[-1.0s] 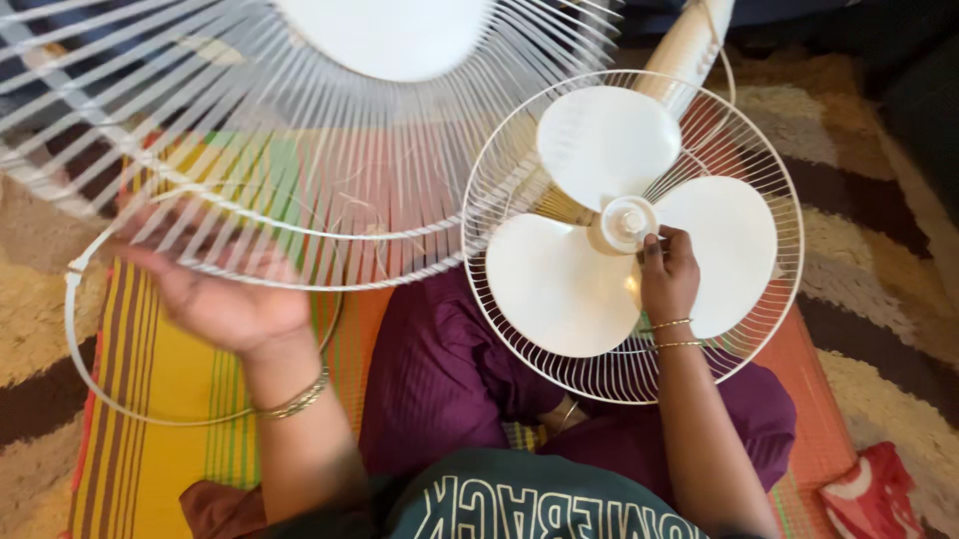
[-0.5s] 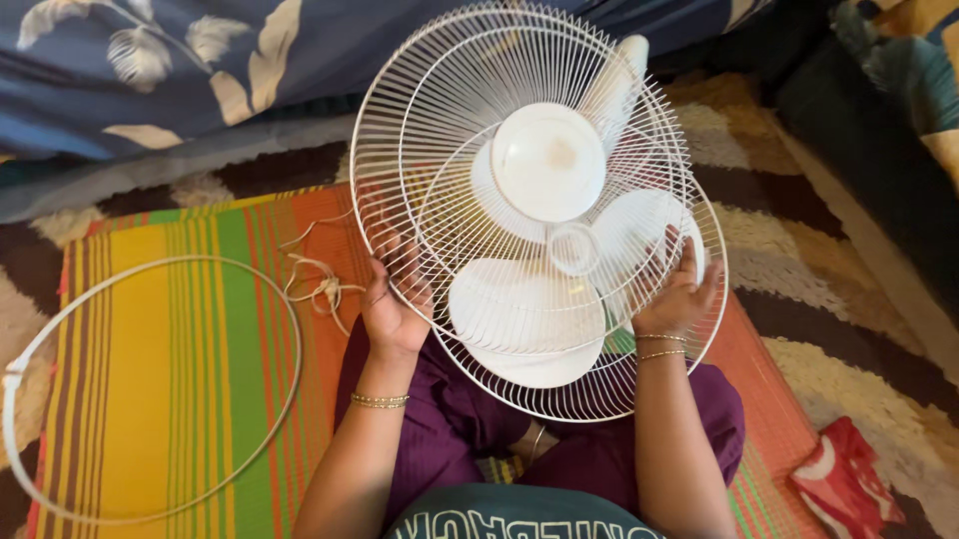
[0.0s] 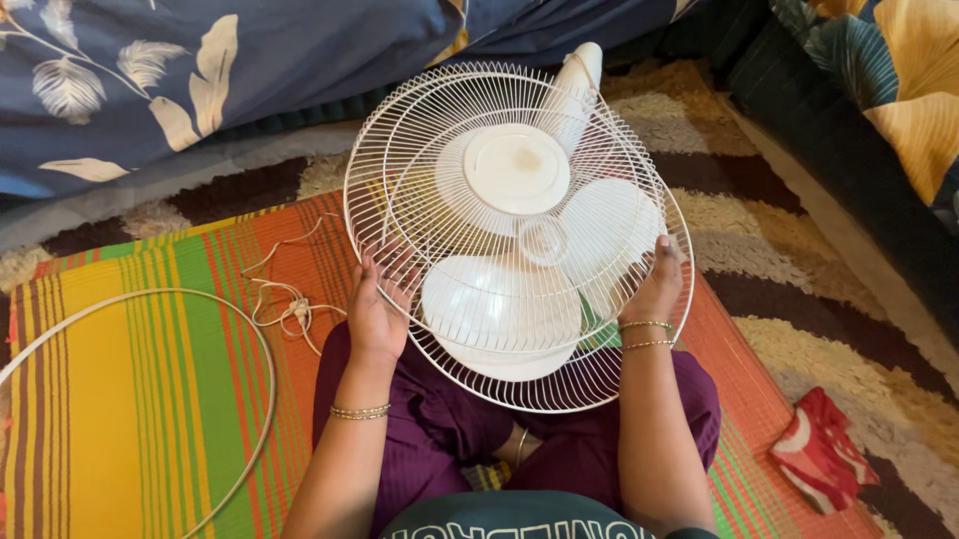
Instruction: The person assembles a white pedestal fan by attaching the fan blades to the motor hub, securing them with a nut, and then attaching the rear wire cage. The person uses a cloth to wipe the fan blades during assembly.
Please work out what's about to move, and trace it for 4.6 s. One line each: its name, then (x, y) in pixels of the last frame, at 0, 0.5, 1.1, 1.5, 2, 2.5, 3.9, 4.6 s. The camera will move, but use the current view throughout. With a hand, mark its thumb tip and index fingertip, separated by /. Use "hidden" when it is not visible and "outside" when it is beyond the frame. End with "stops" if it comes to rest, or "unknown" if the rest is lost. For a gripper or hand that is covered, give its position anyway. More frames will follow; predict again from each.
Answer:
white wire front fan grille: (506, 198) (508, 193) (523, 185) (515, 188) (511, 212) (521, 209) (477, 229) (496, 224)
white fan with blades and rear cage: (539, 244) (509, 248) (516, 234) (522, 236) (573, 211) (575, 240) (561, 213) (798, 258)
left hand: (363, 258)/(380, 239) (382, 293)/(378, 279) (381, 270)/(371, 246) (349, 269)/(364, 254) (348, 266)/(367, 255) (352, 253)/(377, 237) (339, 265)/(362, 241) (359, 255)/(373, 238)
right hand: (661, 237)/(664, 235) (669, 239)/(675, 231) (679, 241)/(690, 235) (693, 242)/(691, 233) (732, 210)/(727, 216) (668, 237)/(659, 235) (697, 253)/(706, 233) outside

